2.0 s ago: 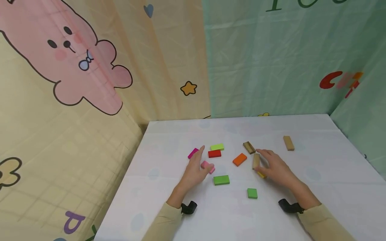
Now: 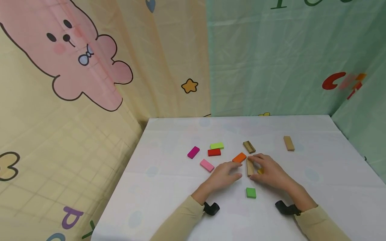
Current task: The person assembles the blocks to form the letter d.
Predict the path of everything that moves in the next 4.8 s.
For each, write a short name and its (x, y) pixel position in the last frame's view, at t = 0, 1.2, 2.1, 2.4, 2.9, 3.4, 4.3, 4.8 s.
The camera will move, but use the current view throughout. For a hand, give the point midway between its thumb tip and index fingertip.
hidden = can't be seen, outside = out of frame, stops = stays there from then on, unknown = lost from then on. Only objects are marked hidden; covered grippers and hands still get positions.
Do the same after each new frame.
left hand: (242, 171) (249, 173) stops
right hand: (249, 168) (248, 171) (254, 163) (261, 151) (274, 141) (284, 140) (286, 145) (284, 146)

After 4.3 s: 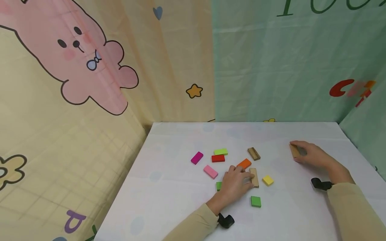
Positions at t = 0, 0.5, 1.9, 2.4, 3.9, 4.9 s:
light wooden block: (295, 151) (293, 152) (274, 154) (265, 158) (253, 161) (252, 161)
right hand: (292, 152) (291, 152) (271, 154) (262, 158) (249, 161) (249, 160)

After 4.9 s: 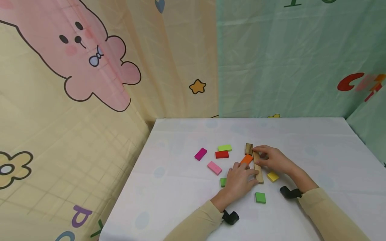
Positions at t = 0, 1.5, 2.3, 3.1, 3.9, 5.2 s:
darker wooden block: (249, 149) (249, 149) (246, 148) (247, 148) (248, 145) (254, 141)
right hand: (253, 157) (250, 145) (245, 148) (244, 148) (243, 143) (253, 136)

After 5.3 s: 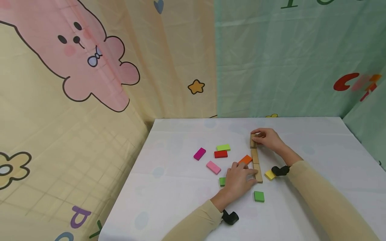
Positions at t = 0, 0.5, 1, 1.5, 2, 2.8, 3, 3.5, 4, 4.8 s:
right hand: (252, 136) (252, 138) (251, 140) (250, 144) (250, 145) (251, 142) (254, 140) (249, 146) (244, 156) (243, 162)

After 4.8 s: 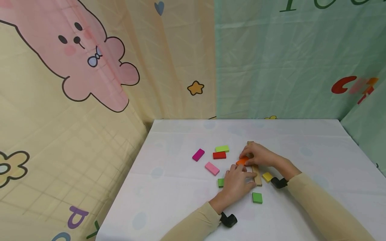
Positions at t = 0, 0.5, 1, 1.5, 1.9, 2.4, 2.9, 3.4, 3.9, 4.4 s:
orange block: (243, 161) (242, 160) (240, 158) (240, 154) (240, 149) (243, 142) (247, 136) (251, 132) stops
right hand: (241, 163) (241, 162) (238, 156) (238, 151) (238, 146) (242, 141) (246, 134) (250, 130) (252, 131) (252, 133)

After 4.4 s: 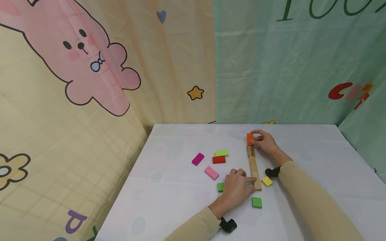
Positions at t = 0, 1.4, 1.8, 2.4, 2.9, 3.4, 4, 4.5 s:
left hand: (256, 185) (256, 186) (256, 186) (256, 184) (246, 173) (229, 157) (224, 154) (222, 154)
right hand: (251, 137) (250, 141) (250, 140) (253, 143) (254, 156) (254, 171) (254, 177) (254, 177)

